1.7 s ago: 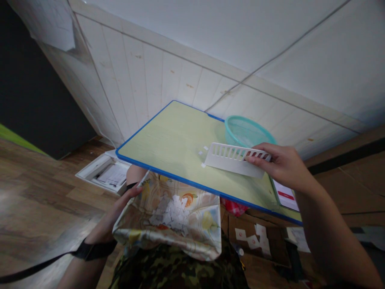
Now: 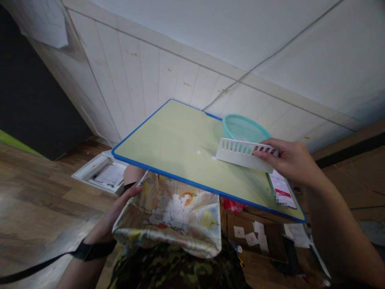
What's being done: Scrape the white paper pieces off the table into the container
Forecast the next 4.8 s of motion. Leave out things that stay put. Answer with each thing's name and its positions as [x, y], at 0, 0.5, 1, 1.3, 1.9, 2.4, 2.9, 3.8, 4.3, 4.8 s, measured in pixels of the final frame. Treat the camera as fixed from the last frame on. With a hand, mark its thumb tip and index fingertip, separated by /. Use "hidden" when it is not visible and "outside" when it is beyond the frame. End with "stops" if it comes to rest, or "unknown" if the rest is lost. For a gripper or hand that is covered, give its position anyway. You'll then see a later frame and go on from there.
white slotted plastic scraper: [245, 154] [245, 161] [239, 173] [230, 179] [235, 165] [227, 183] [222, 184] stops
white paper scrap: [214, 158] [212, 165] [202, 175] hidden hidden hidden hidden hidden hidden hidden
white paper scrap: [199, 152] [199, 152] [199, 152] [199, 152] [199, 152] [199, 152] [199, 151] hidden hidden [193, 161]
right hand: [257, 153]/[257, 152] [258, 161]/[257, 159] [256, 174]/[253, 171] [247, 177]/[246, 176] [252, 163]/[252, 159] [207, 146]/[208, 148] [201, 153]/[199, 151] [203, 151]/[203, 155] [197, 156]/[203, 156] [198, 148]/[202, 154]

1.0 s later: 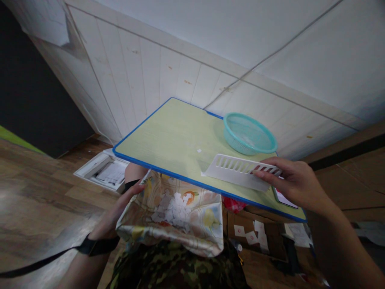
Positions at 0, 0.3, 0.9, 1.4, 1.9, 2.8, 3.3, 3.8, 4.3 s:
white slotted plastic scraper: [241, 172] [232, 178] [237, 164] [229, 182] [224, 183] [224, 181] [223, 184] [225, 182] [233, 150]
white paper scrap: [199, 150] [199, 150] [199, 150] [199, 150] [201, 150] hidden hidden [195, 159] [195, 159]
right hand: [258, 173]/[255, 171] [249, 177]/[248, 175] [255, 162]/[254, 158] [209, 145]/[210, 146] [202, 152]/[200, 150] [205, 150]/[205, 154] [198, 155]/[205, 155] [200, 147]/[204, 153] [247, 126]/[257, 141]

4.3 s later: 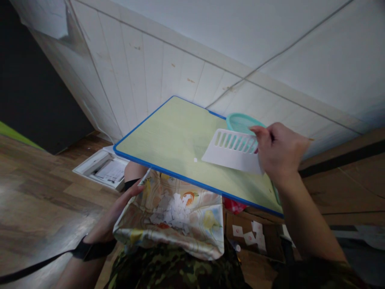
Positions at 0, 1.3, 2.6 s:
white slotted plastic scraper: [235, 151] [240, 182] [241, 183]
patterned fabric basket: [173, 213] [177, 213] [181, 215]
left hand: [149, 187]/[156, 184] [154, 188]/[161, 187] [158, 188]/[165, 187]
right hand: [252, 126]/[261, 143] [253, 177]/[261, 178] [254, 174]/[258, 176]

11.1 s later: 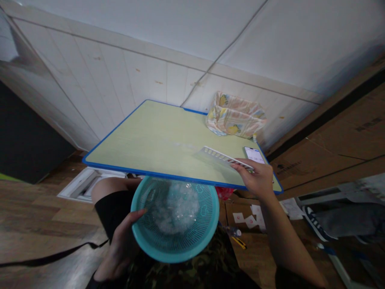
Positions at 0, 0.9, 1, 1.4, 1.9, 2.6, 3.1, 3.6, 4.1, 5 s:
white slotted plastic scraper: [224, 159] [215, 163] [213, 158] [208, 169] [206, 178] [217, 156] [212, 155] [221, 158] [220, 155] [217, 165]
right hand: [233, 164]/[230, 162] [224, 166]/[222, 165] [223, 164]/[221, 162] [218, 174]/[214, 171] [216, 182]/[213, 181] [225, 160]/[224, 158] [221, 160]/[220, 158] [229, 161]/[228, 159] [229, 159]/[228, 157] [227, 169]/[226, 167]

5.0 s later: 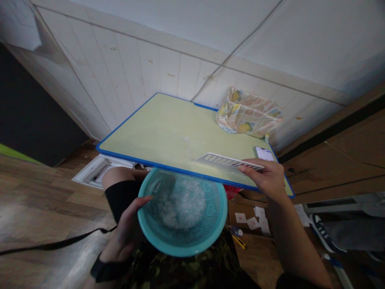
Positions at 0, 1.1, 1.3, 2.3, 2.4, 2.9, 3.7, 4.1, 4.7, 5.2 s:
white slotted plastic scraper: [227, 163] [225, 172] [225, 173] [214, 172] [220, 161] [218, 158] [216, 161] [215, 159] [211, 167] [217, 157]
right hand: [238, 168]/[237, 166] [236, 175]/[235, 172] [237, 176]/[236, 173] [227, 174]/[225, 172] [229, 166]/[227, 163] [229, 163]/[228, 161] [225, 164]/[225, 162] [226, 164]/[225, 162] [223, 169]/[222, 166] [227, 161]/[225, 159]

